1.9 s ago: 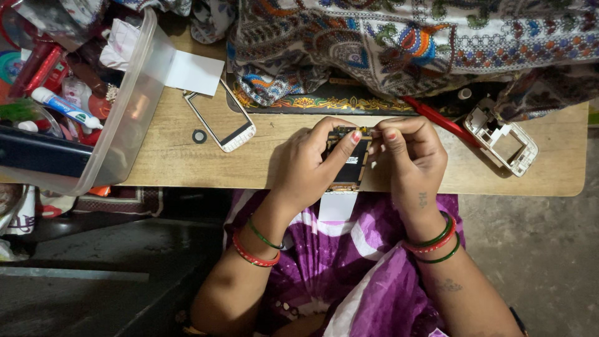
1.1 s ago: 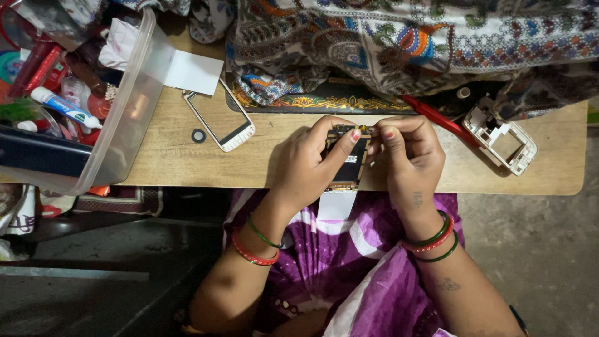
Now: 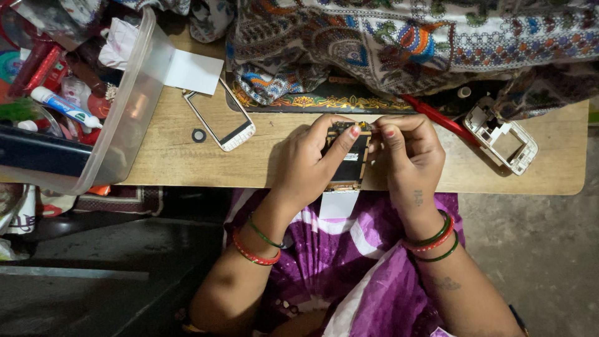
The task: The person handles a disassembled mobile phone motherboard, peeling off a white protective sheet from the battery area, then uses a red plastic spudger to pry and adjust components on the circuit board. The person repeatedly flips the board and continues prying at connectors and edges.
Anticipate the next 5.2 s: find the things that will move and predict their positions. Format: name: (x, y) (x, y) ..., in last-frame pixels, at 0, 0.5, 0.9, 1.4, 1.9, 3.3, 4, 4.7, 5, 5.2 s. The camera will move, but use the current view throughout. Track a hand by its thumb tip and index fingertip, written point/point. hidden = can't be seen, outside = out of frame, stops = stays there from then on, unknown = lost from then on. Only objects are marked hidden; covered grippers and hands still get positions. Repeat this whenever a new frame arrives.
phone motherboard with attached white-backed screen: (345, 163) (337, 149) (366, 130) (369, 132) (370, 128) (341, 143) (340, 137) (344, 139) stops
thin metal pin: (374, 127) (350, 152) (381, 132) (382, 132) (384, 130) (361, 134) (351, 134) hidden hidden hidden
left hand: (358, 132)/(348, 124) (333, 112)/(335, 108) (351, 136)/(353, 128) (353, 140)/(363, 129) (357, 153)/(361, 126) (330, 134)/(341, 113) (336, 166)/(327, 111) (337, 166)/(333, 113) stops
right hand: (387, 127)/(388, 127) (362, 149)/(358, 146) (389, 130)/(388, 126) (395, 131)/(395, 126) (397, 131)/(395, 125) (369, 134)/(374, 131) (366, 138)/(364, 131) (355, 150)/(345, 134) (353, 149)/(344, 136) (354, 149)/(346, 140)

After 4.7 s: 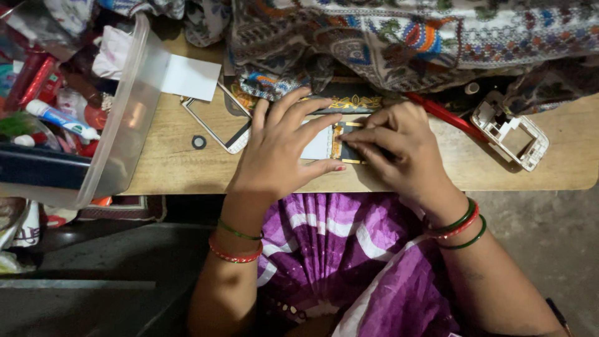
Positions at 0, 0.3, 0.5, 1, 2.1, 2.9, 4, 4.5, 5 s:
right hand: (360, 154)/(349, 139) (358, 153)/(348, 140) (359, 153)/(350, 144) (356, 152)/(349, 143) (358, 153)/(348, 142) (357, 154)/(348, 144) (364, 146)/(359, 135) (356, 162)/(350, 153) (358, 164)/(351, 154)

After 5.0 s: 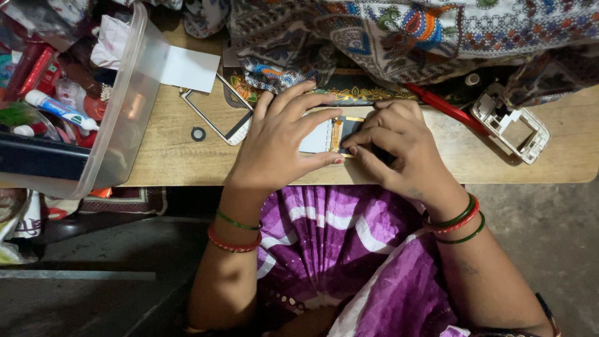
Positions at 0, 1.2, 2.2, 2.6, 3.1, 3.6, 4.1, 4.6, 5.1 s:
right hand: (358, 155)/(352, 144) (358, 155)/(352, 144) (361, 144)/(357, 135) (360, 139)/(356, 129) stops

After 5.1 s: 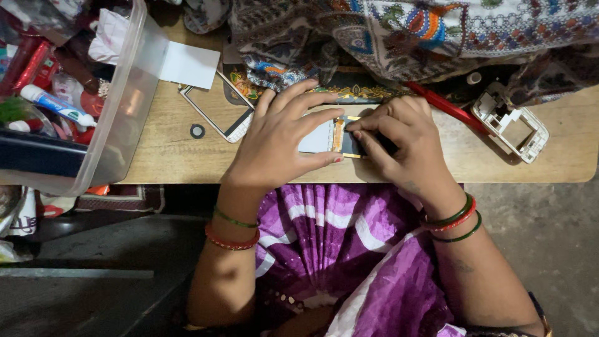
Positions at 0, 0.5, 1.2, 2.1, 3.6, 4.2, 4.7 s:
thin metal pin: hidden hidden (386, 100) (377, 108) (404, 91) (416, 84) (414, 82)
left hand: (340, 161)/(340, 114) (340, 161)/(340, 113) (337, 155)/(339, 110) (344, 158)/(332, 139) (337, 162)/(326, 111) stops
right hand: (360, 136)/(357, 127) (359, 135)/(358, 125) (397, 103)/(401, 97) (388, 109)/(391, 105) (417, 97)/(417, 90) (430, 89)/(427, 86) (428, 89)/(426, 86)

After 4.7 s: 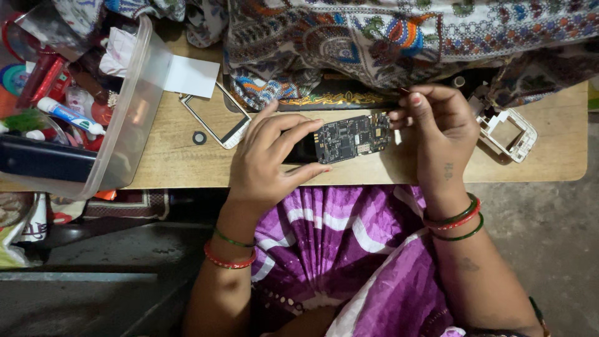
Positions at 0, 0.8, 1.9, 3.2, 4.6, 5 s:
phone motherboard with attached white-backed screen: (341, 139) (337, 136) (373, 122) (363, 132) (353, 141) (355, 139)
left hand: (329, 168)/(318, 121) (325, 168)/(306, 116) (320, 148)/(353, 153) (348, 169)/(359, 162) (354, 156)/(351, 167) (343, 153)/(349, 169)
right hand: (417, 97)/(415, 94) (429, 136)/(430, 126) (395, 130)/(406, 105) (383, 133)/(386, 116) (366, 155)/(368, 118) (366, 153)/(370, 115)

